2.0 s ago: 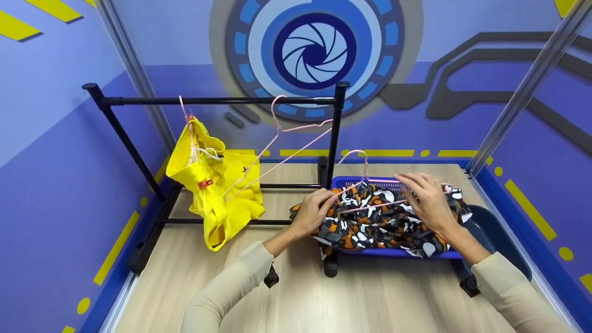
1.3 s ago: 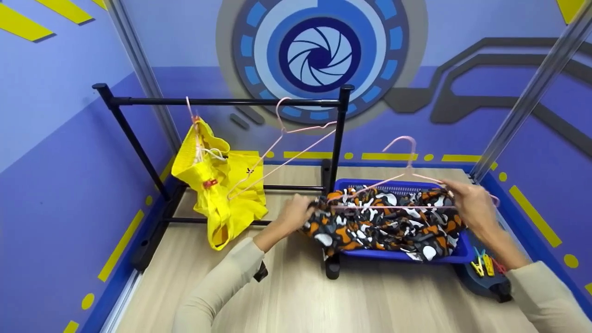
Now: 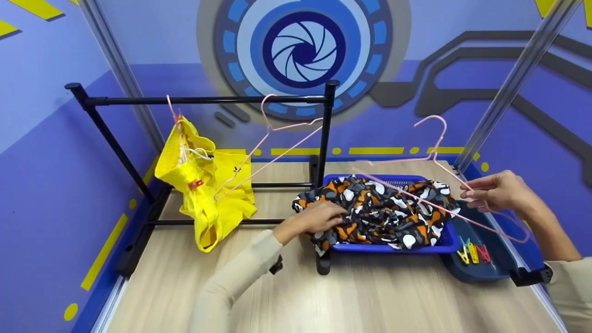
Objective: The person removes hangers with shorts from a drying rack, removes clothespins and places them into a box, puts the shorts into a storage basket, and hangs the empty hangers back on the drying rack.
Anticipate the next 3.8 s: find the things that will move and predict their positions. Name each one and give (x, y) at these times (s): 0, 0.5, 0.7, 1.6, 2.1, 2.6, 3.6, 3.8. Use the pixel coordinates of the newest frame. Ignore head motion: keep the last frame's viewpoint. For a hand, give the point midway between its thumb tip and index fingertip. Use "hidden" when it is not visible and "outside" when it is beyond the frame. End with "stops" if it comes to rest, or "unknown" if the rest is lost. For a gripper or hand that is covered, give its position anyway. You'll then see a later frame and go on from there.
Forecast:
pink wire hanger: (437, 188) (419, 184) (413, 184) (346, 178) (321, 159) (299, 150) (286, 153) (280, 153)
left hand: (347, 218) (284, 145) (243, 115) (213, 109) (214, 109) (214, 109) (216, 106) (241, 106)
right hand: (464, 195) (446, 206) (435, 211) (354, 195) (319, 173) (299, 168) (308, 188) (336, 190)

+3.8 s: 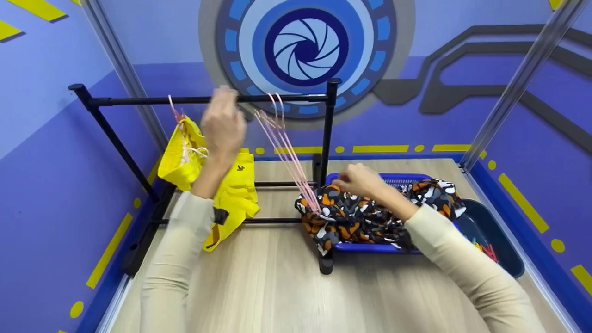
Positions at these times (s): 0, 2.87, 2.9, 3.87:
camouflage patterned shorts: (375, 216) (396, 168) (396, 170) (378, 199)
left hand: (242, 105) (356, 140) (354, 143) (360, 193)

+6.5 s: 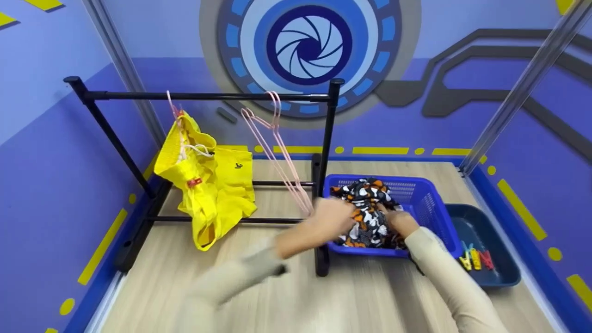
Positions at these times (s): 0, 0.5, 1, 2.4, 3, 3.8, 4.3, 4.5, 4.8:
yellow shorts: (206, 181) (209, 182) (225, 185) (243, 180) (235, 183) (256, 198) (303, 196) (343, 193) hidden
pink wire hanger: (181, 137) (179, 128) (201, 138) (226, 136) (220, 135) (229, 143) (290, 124) (335, 103) hidden
red clothespin: (194, 182) (194, 182) (216, 181) (240, 184) (238, 187) (284, 199) (378, 150) (428, 114) hidden
red clothespin: (179, 114) (179, 114) (198, 114) (219, 111) (204, 109) (186, 120) (209, 131) (244, 121) hidden
left hand: (350, 221) (197, 138) (211, 148) (182, 108) (185, 106) (197, 140) (224, 150) (257, 140) unknown

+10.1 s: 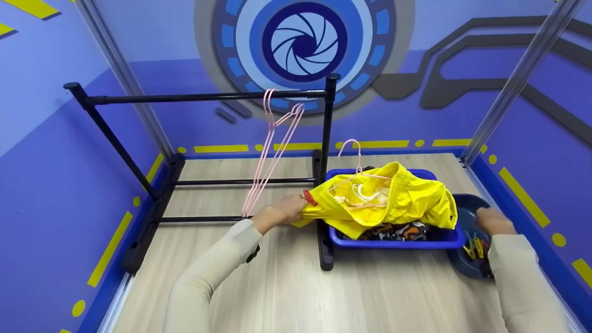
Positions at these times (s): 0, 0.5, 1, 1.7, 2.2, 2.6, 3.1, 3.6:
pink wire hanger: (360, 183) (359, 185) (360, 183) (366, 177) (371, 179) (371, 182) (368, 183) (365, 187)
red clothespin: (310, 198) (308, 199) (309, 196) (314, 188) (316, 191) (316, 194) (317, 196) (320, 185)
left hand: (307, 218) (310, 214) (303, 213) (307, 201) (310, 204) (308, 207) (307, 210) (304, 217)

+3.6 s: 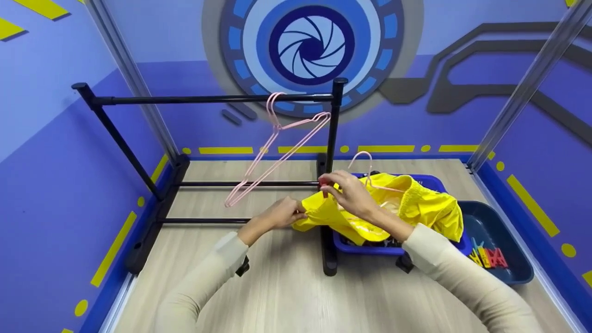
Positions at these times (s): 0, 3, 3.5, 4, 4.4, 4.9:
pink wire hanger: (370, 191) (366, 194) (366, 194) (365, 198) (358, 190) (358, 186)
left hand: (307, 220) (309, 221) (333, 205) (346, 208) (338, 203) (337, 203)

